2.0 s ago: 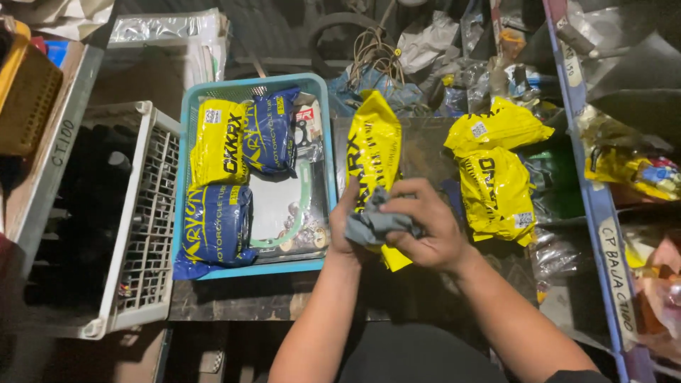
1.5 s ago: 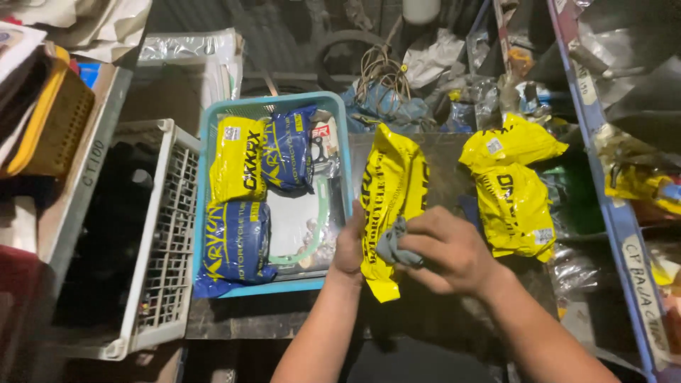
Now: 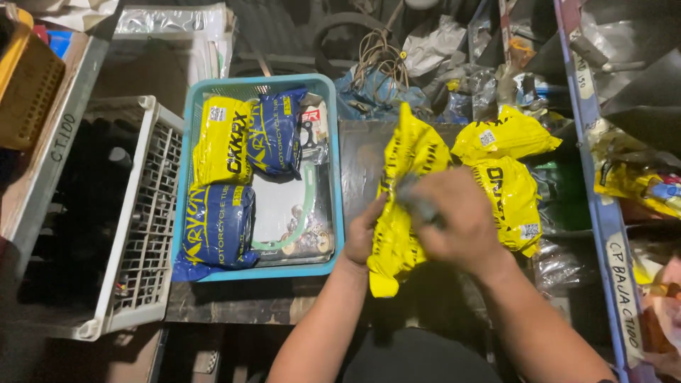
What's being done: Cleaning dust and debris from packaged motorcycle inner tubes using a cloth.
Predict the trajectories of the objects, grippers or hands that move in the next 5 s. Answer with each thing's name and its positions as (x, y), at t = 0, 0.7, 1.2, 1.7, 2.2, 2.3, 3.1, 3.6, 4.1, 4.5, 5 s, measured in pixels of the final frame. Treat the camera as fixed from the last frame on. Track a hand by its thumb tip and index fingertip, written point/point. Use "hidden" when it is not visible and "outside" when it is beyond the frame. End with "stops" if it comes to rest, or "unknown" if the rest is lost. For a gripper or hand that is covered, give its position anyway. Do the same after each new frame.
yellow OKKRX inner tube package: (406, 200) (351, 182) (354, 178) (393, 197) (363, 189) (356, 189) (392, 198) (391, 192) (354, 194) (358, 189) (385, 202)
grey cloth: (417, 202) (343, 194) (358, 208) (413, 208) (353, 235) (374, 208) (414, 202) (398, 208) (353, 207) (347, 229) (404, 209)
left hand: (381, 201)/(406, 194) (326, 182)/(350, 178) (334, 181)/(358, 174) (374, 197)/(394, 189) (335, 178)/(369, 175) (328, 183)/(359, 180) (366, 192)/(395, 192) (368, 193)/(394, 185) (328, 190)/(356, 184) (337, 192)/(358, 182) (361, 200)/(388, 193)
right hand: (414, 204)/(404, 193) (358, 202)/(352, 176) (358, 227)/(354, 175) (413, 214)/(413, 170) (363, 248)/(341, 231) (382, 219)/(369, 209) (418, 202)/(410, 187) (420, 251)/(394, 193) (363, 219)/(352, 189) (351, 237)/(340, 216) (404, 215)/(396, 204)

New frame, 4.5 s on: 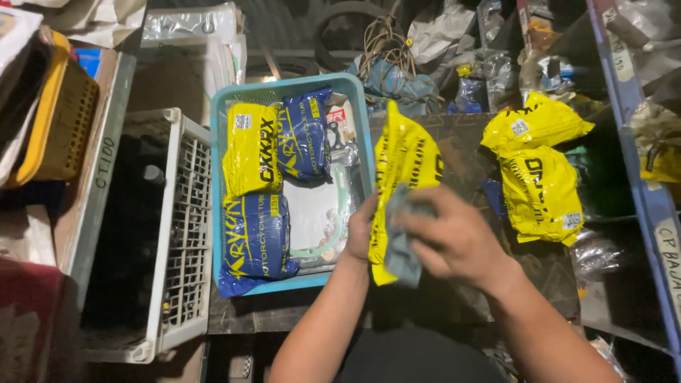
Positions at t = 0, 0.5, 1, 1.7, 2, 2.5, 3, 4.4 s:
yellow OKKRX inner tube package: (402, 189) (428, 200) (418, 208) (396, 191) (426, 201) (420, 196) (403, 197) (438, 194)
grey cloth: (404, 234) (466, 209) (430, 181) (450, 204) (456, 223) (475, 234) (432, 168) (460, 188)
left hand: (380, 194)/(400, 183) (402, 200)/(430, 190) (401, 205)/(423, 194) (367, 188)/(394, 184) (411, 197)/(417, 190) (399, 191)/(410, 182) (403, 203)/(403, 194) (424, 231)/(431, 208)
right hand: (410, 242)/(396, 222) (466, 216)/(458, 205) (433, 186)/(421, 169) (440, 198)/(444, 178) (453, 223)/(451, 208) (470, 228)/(461, 221) (435, 169)/(435, 161) (457, 192)/(453, 182)

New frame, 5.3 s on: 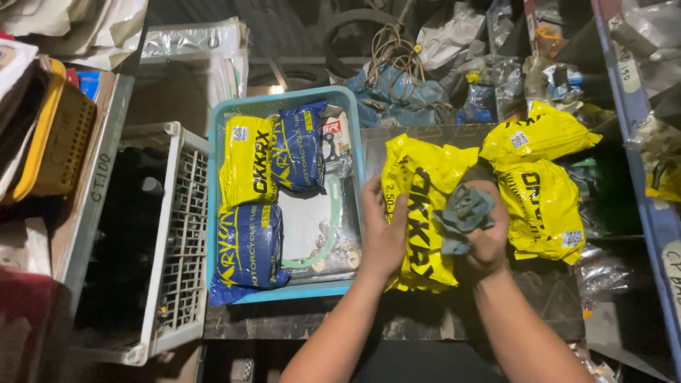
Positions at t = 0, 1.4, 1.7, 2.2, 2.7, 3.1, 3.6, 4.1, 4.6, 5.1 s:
yellow OKKRX inner tube package: (424, 211) (392, 207) (405, 216) (463, 227) (452, 235) (401, 226) (426, 228) (443, 219) (397, 216) (407, 205)
grey cloth: (465, 215) (416, 183) (439, 187) (502, 221) (504, 213) (415, 232) (474, 216) (442, 264) (428, 229) (435, 229)
left hand: (404, 191)/(386, 175) (372, 197)/(395, 179) (388, 206)/(406, 188) (445, 214)/(459, 189) (432, 224)/(443, 198) (379, 222)/(399, 198) (417, 222)/(429, 199) (428, 222)/(438, 204) (392, 234)/(389, 186) (391, 218)/(393, 188)
right hand: (455, 217)/(464, 203) (402, 176)/(399, 162) (420, 174)/(419, 165) (487, 216)/(487, 208) (489, 205)/(493, 192) (407, 225)/(401, 216) (460, 201)/(453, 189) (445, 264)/(441, 259) (428, 221)/(431, 213) (428, 219)/(438, 210)

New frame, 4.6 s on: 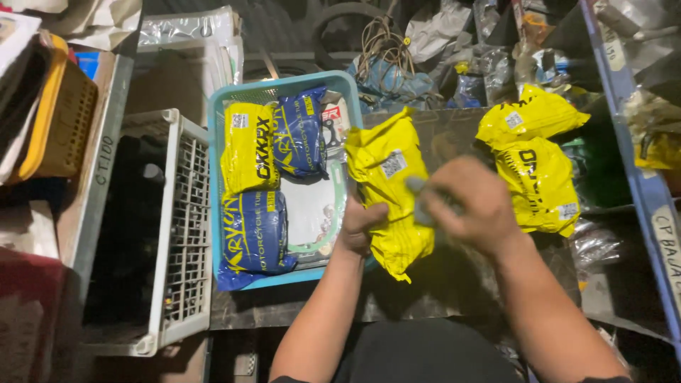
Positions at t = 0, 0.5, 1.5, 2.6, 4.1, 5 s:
yellow OKKRX inner tube package: (392, 194) (400, 183) (376, 182) (429, 196) (438, 192) (385, 167)
grey cloth: (426, 200) (434, 199) (421, 204) (466, 141) (483, 155) (390, 214)
left hand: (388, 211)/(382, 165) (386, 196)/(385, 168) (344, 184)/(350, 165) (396, 201)/(422, 185) (406, 185)/(431, 183) (358, 162)/(385, 154)
right hand: (426, 192)/(428, 184) (426, 189)/(435, 179) (400, 200)/(411, 187) (450, 145)/(458, 103) (473, 138)/(469, 138) (382, 219)/(378, 209)

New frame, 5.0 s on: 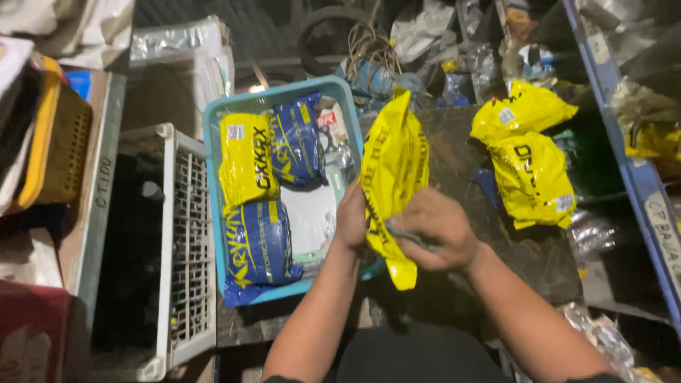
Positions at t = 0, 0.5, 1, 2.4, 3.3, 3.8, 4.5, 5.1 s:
yellow OKKRX inner tube package: (396, 183) (443, 198) (444, 208) (484, 188) (417, 171) (390, 185) (471, 181) (424, 193)
grey cloth: (406, 231) (497, 186) (480, 172) (512, 143) (424, 165) (424, 126) (447, 133) (467, 140)
left hand: (369, 179)/(395, 170) (432, 191)/(431, 172) (442, 215)/(433, 199) (475, 214)/(468, 182) (434, 186)/(409, 160) (393, 183)/(391, 171) (460, 193)/(463, 185) (416, 201)/(412, 169)
right hand: (398, 236)/(394, 226) (485, 180)/(489, 178) (466, 170)/(468, 164) (505, 135)/(509, 139) (414, 198)/(412, 175) (416, 138)/(411, 129) (512, 136)/(487, 142) (473, 133)/(467, 122)

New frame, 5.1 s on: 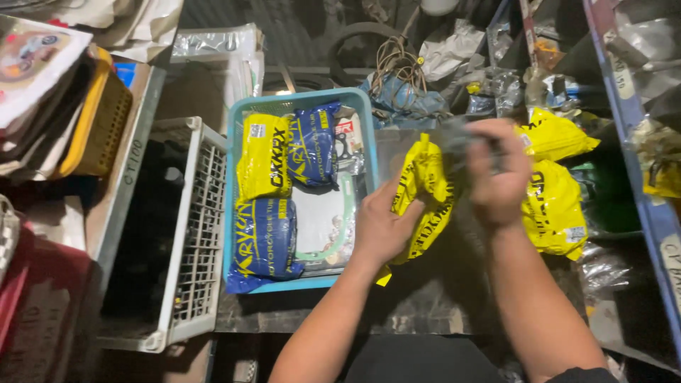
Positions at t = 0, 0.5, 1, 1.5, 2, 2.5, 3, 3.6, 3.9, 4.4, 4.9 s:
yellow OKKRX inner tube package: (421, 200) (392, 206) (392, 195) (342, 222) (318, 221) (325, 226) stops
grey cloth: (464, 149) (414, 145) (439, 181) (381, 190) (370, 189) (447, 198) (558, 215) (495, 213) (432, 228) (439, 232) (507, 233)
yellow OKKRX inner tube package: (551, 209) (551, 209) (551, 209) (551, 209) (551, 209) (551, 209) (536, 195) (477, 172) (416, 205) (425, 230) (473, 229)
left hand: (412, 206)/(411, 175) (394, 203)/(391, 182) (388, 191)/(377, 181) (330, 215)/(301, 196) (325, 221)/(308, 197) (456, 212)/(438, 180) (561, 218)/(516, 192) (493, 179)/(460, 170) (410, 200)/(412, 181) (433, 233)/(437, 208) (476, 208)/(504, 199)
right hand: (470, 143)/(466, 132) (423, 164)/(422, 148) (413, 200)/(430, 165) (356, 213)/(374, 185) (339, 220)/(346, 196) (454, 212)/(457, 190) (568, 207)/(580, 209) (495, 206)/(511, 198) (445, 210)/(455, 201) (429, 242)/(434, 224) (524, 241)/(501, 213)

